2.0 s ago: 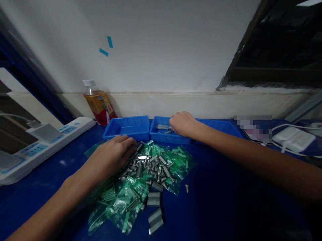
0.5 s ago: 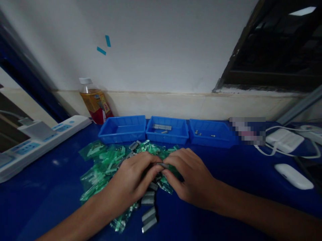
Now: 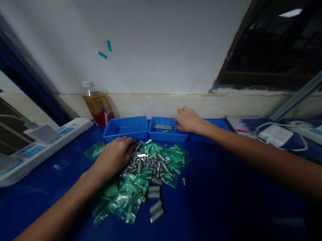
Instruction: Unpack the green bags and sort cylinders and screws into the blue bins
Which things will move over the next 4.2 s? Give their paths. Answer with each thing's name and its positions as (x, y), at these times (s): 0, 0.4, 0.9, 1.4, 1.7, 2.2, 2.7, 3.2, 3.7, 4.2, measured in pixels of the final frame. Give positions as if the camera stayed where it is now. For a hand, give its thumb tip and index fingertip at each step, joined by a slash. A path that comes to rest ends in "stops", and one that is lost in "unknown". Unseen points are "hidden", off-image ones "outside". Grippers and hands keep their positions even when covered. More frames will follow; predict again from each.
grey metal cylinder: hidden hidden (134, 139) (163, 161) (175, 123) hidden hidden hidden hidden hidden
grey metal cylinder: hidden hidden hidden hidden hidden hidden (153, 149) (163, 157) (161, 152) (158, 127)
left hand: (135, 145)/(136, 145) (134, 146)/(132, 148) (132, 142)/(132, 142) (163, 163)/(164, 166) (134, 143)/(134, 142) (133, 148)/(135, 146) (148, 150)/(150, 145) (158, 161)/(161, 157) (157, 160)/(160, 160) (158, 167)/(162, 166)
right hand: (178, 126)/(179, 124) (176, 122)/(176, 123) (173, 125)/(175, 121) (170, 168)/(166, 164) (177, 125)/(177, 126) (175, 125)/(174, 126) (165, 148)/(163, 143) (166, 158)/(166, 160) (168, 152)/(166, 151) (157, 128)/(158, 127)

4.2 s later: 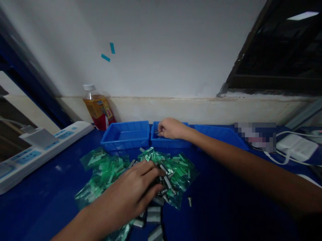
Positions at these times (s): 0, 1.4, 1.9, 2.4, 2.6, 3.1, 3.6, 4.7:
grey metal cylinder: hidden hidden hidden (170, 175) (173, 182) (171, 172) (166, 133) hidden
left hand: (160, 184)/(164, 181) (160, 174)/(168, 166) (163, 177)/(170, 168) (166, 177)/(165, 177) (168, 180)/(167, 180) (168, 177)/(169, 170) (138, 156)/(139, 155) (159, 168)/(158, 166)

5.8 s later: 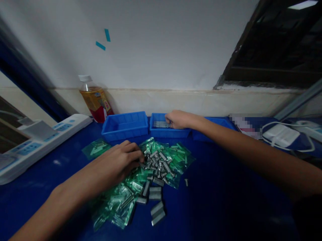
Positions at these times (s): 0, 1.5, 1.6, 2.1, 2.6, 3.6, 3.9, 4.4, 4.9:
grey metal cylinder: hidden hidden hidden hidden hidden (167, 151) (162, 146) (158, 126) hidden
left hand: (138, 160)/(144, 164) (151, 147)/(149, 146) (152, 149)/(148, 149) (155, 155)/(152, 156) (155, 148)/(155, 148) (163, 155)/(166, 155) (159, 147)/(160, 152) (156, 154)/(158, 153) (154, 156)/(155, 156)
right hand: (172, 126)/(169, 125) (178, 127)/(180, 125) (179, 127)/(180, 124) (175, 126)/(178, 121) (175, 123)/(177, 119) (172, 158)/(170, 153) (167, 146)/(164, 147) (160, 128)/(160, 127) (166, 133)/(167, 138)

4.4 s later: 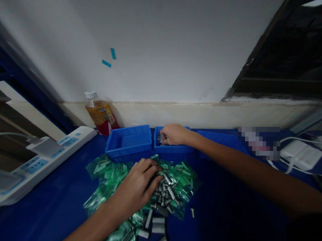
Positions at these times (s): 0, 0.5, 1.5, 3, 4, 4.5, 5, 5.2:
grey metal cylinder: hidden hidden hidden hidden hidden (174, 195) (174, 190) (173, 182)
left hand: (161, 177)/(163, 175) (158, 180)/(160, 178) (171, 184)/(172, 169) (157, 179)/(157, 178) (167, 191)/(167, 190) (167, 192)/(166, 194) (174, 194)/(173, 192) (171, 188)/(168, 186)
right hand: (164, 143)/(165, 142) (171, 155)/(172, 160) (181, 166)/(178, 162) (178, 203)/(180, 205) (219, 148)/(218, 139) (178, 199)/(175, 200) (180, 198)/(176, 195) (178, 183)/(176, 183)

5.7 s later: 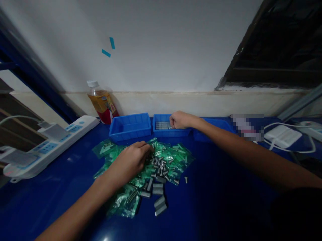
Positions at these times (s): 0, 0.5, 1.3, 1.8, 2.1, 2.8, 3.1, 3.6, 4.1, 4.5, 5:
grey metal cylinder: hidden hidden hidden hidden hidden (160, 164) (164, 159) (167, 156) (169, 157) (167, 158) (167, 159)
left hand: (146, 153)/(153, 154) (152, 155)/(152, 157) (160, 163)/(165, 163) (158, 158)/(160, 155) (154, 159)/(156, 159) (156, 161)/(161, 161) (160, 161)/(165, 158) (166, 161)/(165, 154) (165, 158)/(162, 161) (166, 162)/(167, 157) (166, 163)/(165, 157)
right hand: (175, 128)/(174, 129) (163, 152)/(167, 152) (165, 167)/(165, 168) (163, 169)/(164, 165) (160, 172)/(162, 165) (162, 165)/(163, 165) (169, 156)/(167, 163) (173, 155)/(171, 158) (170, 161)/(169, 159) (172, 160)/(170, 161) (173, 160)/(170, 162)

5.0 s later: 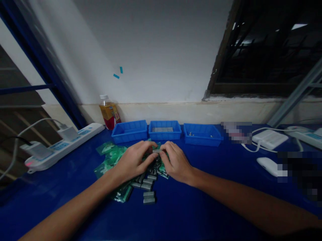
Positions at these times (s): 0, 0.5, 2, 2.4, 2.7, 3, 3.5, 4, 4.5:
grey metal cylinder: (156, 151) (159, 152) (157, 152) (160, 150) (158, 151) (157, 150) (156, 146) (170, 130) hidden
left hand: (156, 154)/(156, 150) (155, 152)/(153, 156) (156, 155)/(156, 151) (156, 154)/(155, 153) (155, 153)/(154, 152) (155, 153)/(156, 150) (155, 151)/(153, 153) (149, 156)/(147, 156) (150, 159)/(151, 159)
right hand: (162, 152)/(160, 155) (160, 154)/(159, 154) (161, 153)/(161, 157) (161, 154)/(159, 151) (160, 154)/(159, 154) (160, 154)/(159, 154) (161, 147)/(160, 146) (173, 131)/(173, 130) (172, 130)/(174, 128)

